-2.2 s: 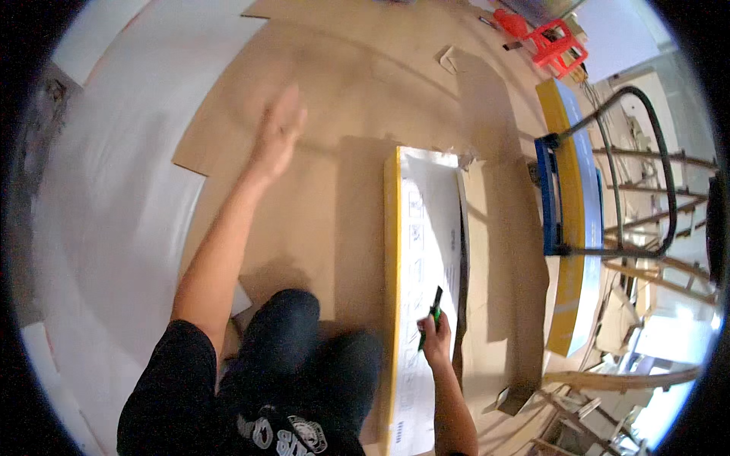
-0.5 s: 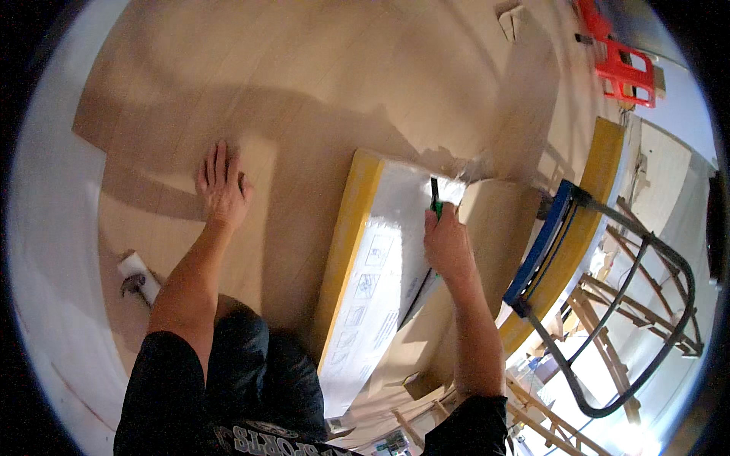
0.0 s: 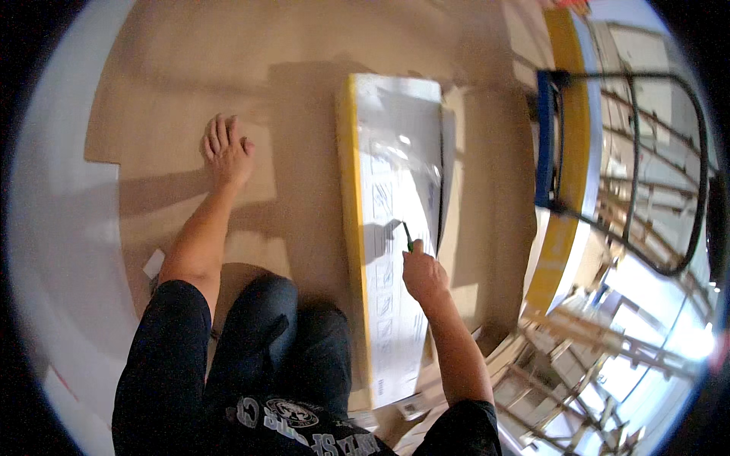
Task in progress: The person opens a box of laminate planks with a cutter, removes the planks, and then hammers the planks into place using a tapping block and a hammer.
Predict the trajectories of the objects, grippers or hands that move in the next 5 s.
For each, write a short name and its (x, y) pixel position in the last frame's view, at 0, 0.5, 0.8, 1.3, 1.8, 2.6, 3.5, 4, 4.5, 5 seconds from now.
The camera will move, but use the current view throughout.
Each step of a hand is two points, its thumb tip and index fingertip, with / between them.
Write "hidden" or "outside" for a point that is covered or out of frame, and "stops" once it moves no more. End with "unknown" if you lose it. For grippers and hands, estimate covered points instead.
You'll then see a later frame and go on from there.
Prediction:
green utility knife: (408, 239) (383, 340) (376, 392) (379, 384) (292, 374) hidden (295, 358) stops
white and yellow box of laminate planks: (395, 228) (395, 228) (395, 228) (395, 228) (395, 228) (335, 260) (344, 238) (335, 228) (351, 221) (349, 217)
left hand: (242, 139)/(233, 116) (369, 277)/(382, 263) (372, 299)/(381, 293) (363, 295)/(366, 291) (367, 300)/(375, 297) (353, 305)/(363, 295) (369, 315)/(380, 307) (310, 319)/(306, 307) (327, 256)/(328, 227) (298, 235)/(285, 207)
right hand: (407, 254)/(418, 254) (389, 353)/(396, 349) (380, 401)/(383, 399) (383, 388)/(377, 391) (297, 388)/(300, 385) (388, 360)/(376, 344) (428, 341)/(418, 334) (446, 311)/(430, 305) (418, 331)/(413, 326) (423, 240)/(432, 224)

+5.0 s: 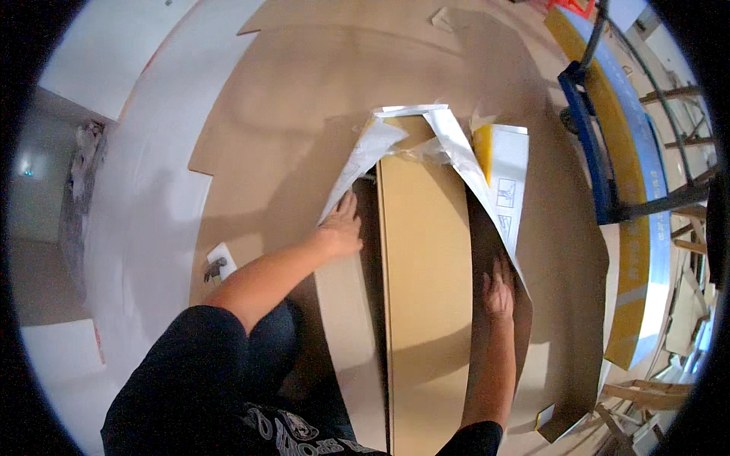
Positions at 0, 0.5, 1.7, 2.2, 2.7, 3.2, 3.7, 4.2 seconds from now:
white and yellow box of laminate planks: (424, 271) (419, 259) (412, 323) (400, 321) (420, 300) (446, 293) stops
left hand: (359, 243)/(353, 219) (343, 228)/(350, 199) (195, 278)/(200, 266) (188, 291)/(198, 286) (164, 303)/(168, 291) (201, 320)/(211, 311) (197, 310)/(199, 306) (209, 324)/(215, 315)
right hand: (487, 276)/(496, 257) (500, 253)/(505, 240) (352, 441)/(357, 442) outside outside/(389, 454) outside (424, 441)/(427, 438) (393, 367)/(405, 368)

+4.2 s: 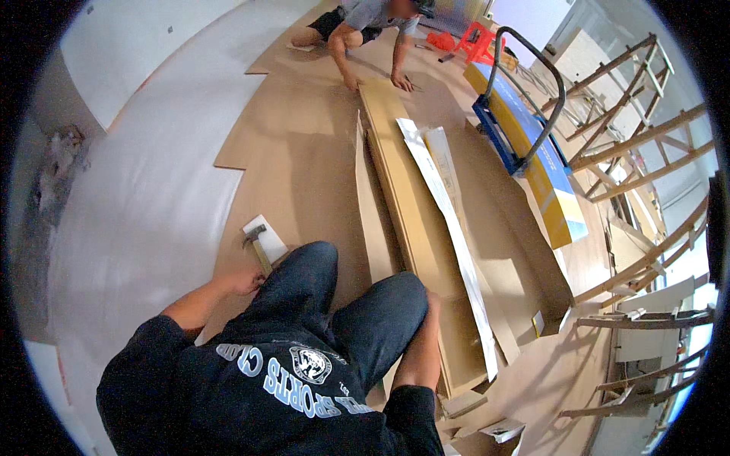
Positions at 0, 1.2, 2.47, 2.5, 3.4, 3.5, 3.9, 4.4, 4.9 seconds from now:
wood-look laminate plank: (431, 245) (431, 245) (277, 221) (262, 213) (209, 274) (210, 277) (209, 275) (209, 289) (207, 316)
claw hammer with yellow-green handle: (258, 244) (258, 244) (258, 244) (258, 244) (239, 238) (237, 236) (229, 224) (222, 228) (222, 228)
white tapping block: (266, 239) (266, 239) (266, 239) (266, 239) (266, 239) (266, 239) (231, 213) (216, 225) (216, 225)
left hand: (260, 285)/(263, 279) (310, 246)/(315, 238) (227, 197)/(211, 201) (207, 197)/(190, 202) (169, 301)/(173, 315) (169, 303)/(172, 316) (167, 299)/(170, 313) (168, 287)/(171, 298) (170, 318)/(177, 330)
right hand: (420, 287)/(424, 295) (408, 305)/(420, 293) (319, 196)/(314, 188) (298, 189)/(292, 180) (257, 260)/(271, 234) (257, 255)/(270, 230) (257, 237)/(266, 211) (239, 209)/(239, 197) (184, 237)/(185, 231)

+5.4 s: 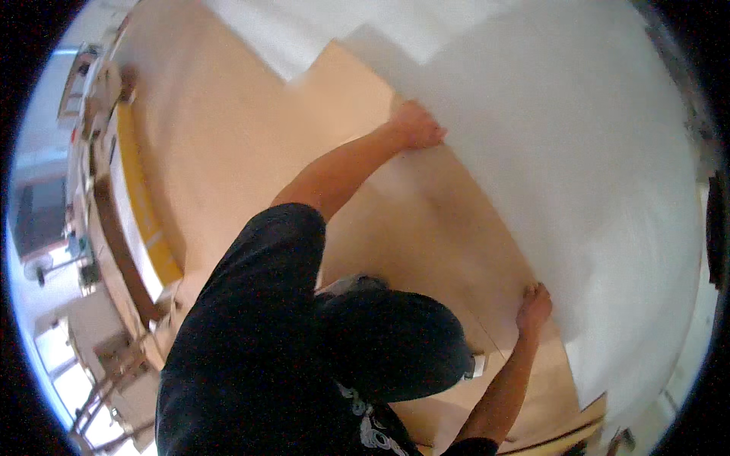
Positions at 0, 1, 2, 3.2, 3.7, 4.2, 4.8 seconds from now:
wood-look laminate plank: (445, 205) (446, 237) (440, 235) (436, 202) stops
claw hammer with yellow-green handle: (467, 365) (467, 365) (467, 365) (432, 322) (461, 290) (494, 250) (486, 196)
white tapping block: (477, 365) (477, 365) (477, 365) (431, 301) (391, 260) (431, 117) (432, 116)
left hand: (441, 133)/(425, 133) (459, 189)/(457, 178) (462, 194)/(459, 185) (339, 226)/(335, 195) (420, 261)/(428, 234) (437, 83)/(439, 83) (443, 100)/(437, 87)
right hand: (532, 288)/(538, 285) (537, 303)/(542, 303) (461, 370)/(463, 377) (414, 317)/(436, 307) (446, 300)/(445, 294) (487, 269)/(492, 266) (491, 235)/(503, 226)

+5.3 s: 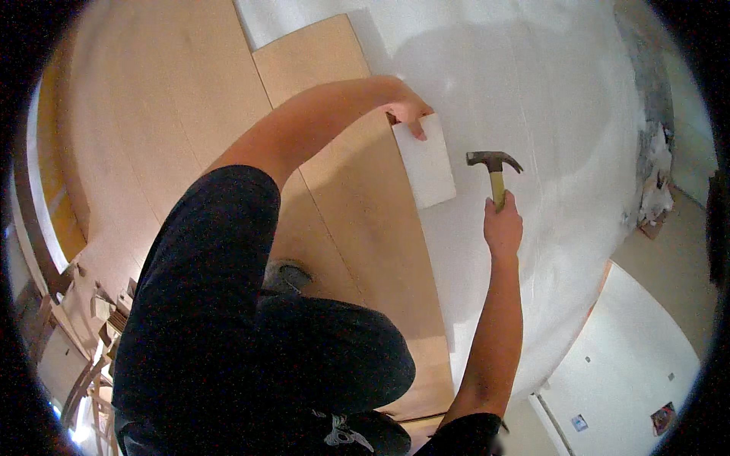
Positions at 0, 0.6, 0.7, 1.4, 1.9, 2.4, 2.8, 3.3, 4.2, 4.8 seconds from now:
claw hammer with yellow-green handle: (496, 179) (484, 171) (497, 171) (477, 163) (505, 298) (508, 306) (506, 302) (531, 303) (505, 301) (514, 297)
white tapping block: (425, 161) (428, 167) (432, 170) (418, 160) (454, 237) (464, 293) (470, 297) (466, 300) (463, 299) (471, 297)
left hand: (421, 142)/(430, 135) (424, 150)/(432, 134) (427, 151)/(436, 137) (409, 140)/(420, 128) (446, 221)/(446, 196) (460, 282)/(460, 262) (467, 286)/(469, 268) (457, 293)/(465, 271) (460, 288)/(461, 274) (457, 284)/(465, 263)
right hand: (489, 201)/(502, 193) (488, 194)/(500, 177) (500, 195)/(511, 179) (477, 189)/(489, 168) (493, 315)/(508, 309) (505, 325)/(510, 321) (508, 321)/(513, 311) (526, 323)/(534, 315) (505, 320)/(510, 309) (506, 318)/(519, 309)

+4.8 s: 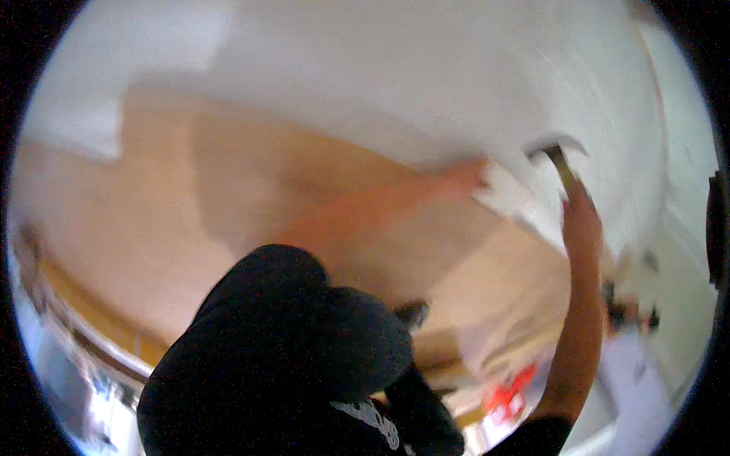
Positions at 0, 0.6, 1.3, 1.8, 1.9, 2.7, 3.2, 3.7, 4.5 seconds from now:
claw hammer with yellow-green handle: (562, 166) (413, 215) (364, 31) outside (353, 0) (317, 27) (313, 31) (498, 163) (531, 151)
white tapping block: (513, 196) (300, 144) (274, 78) (267, 78) (262, 83) (257, 84) (267, 89) (345, 134) (457, 193)
left hand: (486, 192)/(483, 160) (281, 112)/(282, 81) (231, 45)/(245, 42) (230, 46)/(240, 47) (226, 52)/(236, 52) (230, 61)/(232, 44) (237, 63)/(240, 46) (320, 129)/(321, 97) (425, 200)/(442, 178)
right hand: (568, 201)/(577, 178) (407, 240)/(423, 239) (370, 58)/(388, 39) (357, 22)/(367, 2) (356, 25)/(369, 4) (329, 46)/(336, 23) (326, 50)/(332, 26) (495, 181)/(516, 182) (538, 172)/(551, 167)

